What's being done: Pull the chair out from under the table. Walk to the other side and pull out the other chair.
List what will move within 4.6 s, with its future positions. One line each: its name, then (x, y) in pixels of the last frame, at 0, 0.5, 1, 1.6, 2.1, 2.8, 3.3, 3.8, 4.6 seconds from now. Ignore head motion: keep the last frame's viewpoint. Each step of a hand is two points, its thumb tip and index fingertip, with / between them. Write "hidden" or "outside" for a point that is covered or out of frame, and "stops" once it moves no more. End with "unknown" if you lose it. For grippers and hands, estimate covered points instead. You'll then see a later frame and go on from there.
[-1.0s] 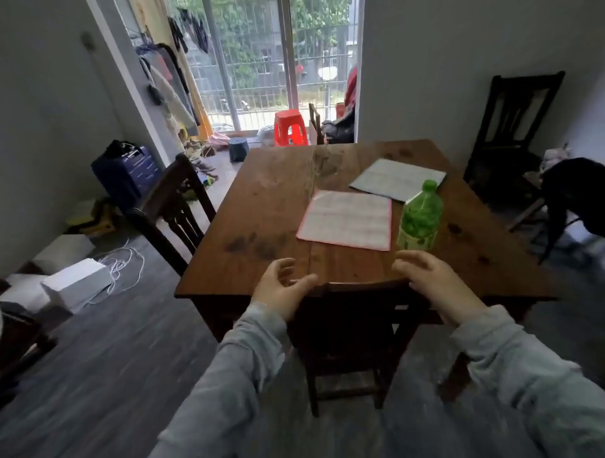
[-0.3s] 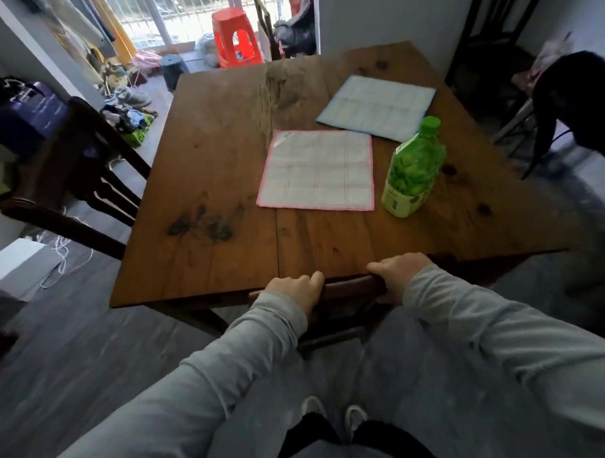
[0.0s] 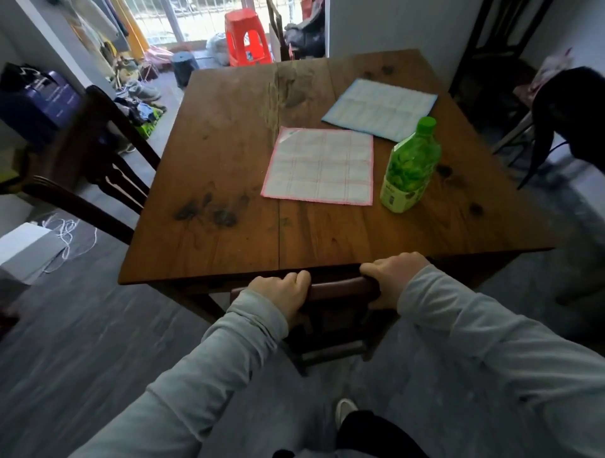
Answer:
dark wooden chair: (338, 316) (345, 456) outside outside outside outside stops
left hand: (306, 304)/(303, 280) outside outside outside unknown
right hand: (358, 297)/(356, 272) outside outside outside unknown

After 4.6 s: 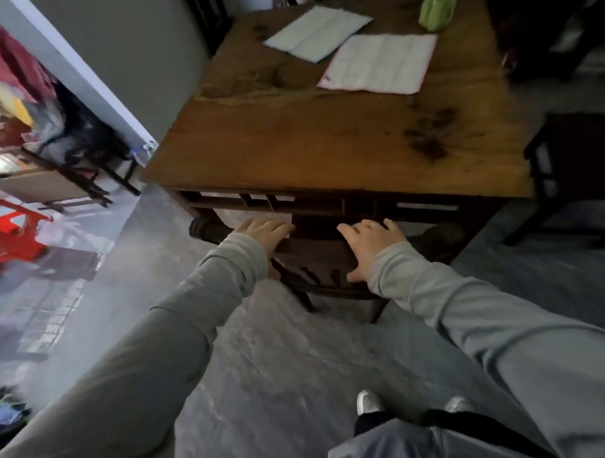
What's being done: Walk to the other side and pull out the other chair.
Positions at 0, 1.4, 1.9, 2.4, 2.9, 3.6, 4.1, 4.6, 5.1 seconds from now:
dark wooden chair: (321, 264) (421, 357) (577, 408) outside outside outside outside outside outside
left hand: (280, 271)/(293, 223) (537, 440)/(478, 404) outside outside outside outside outside outside outside
right hand: (344, 277)/(339, 226) (584, 328)/(551, 299) outside outside outside outside outside outside outside

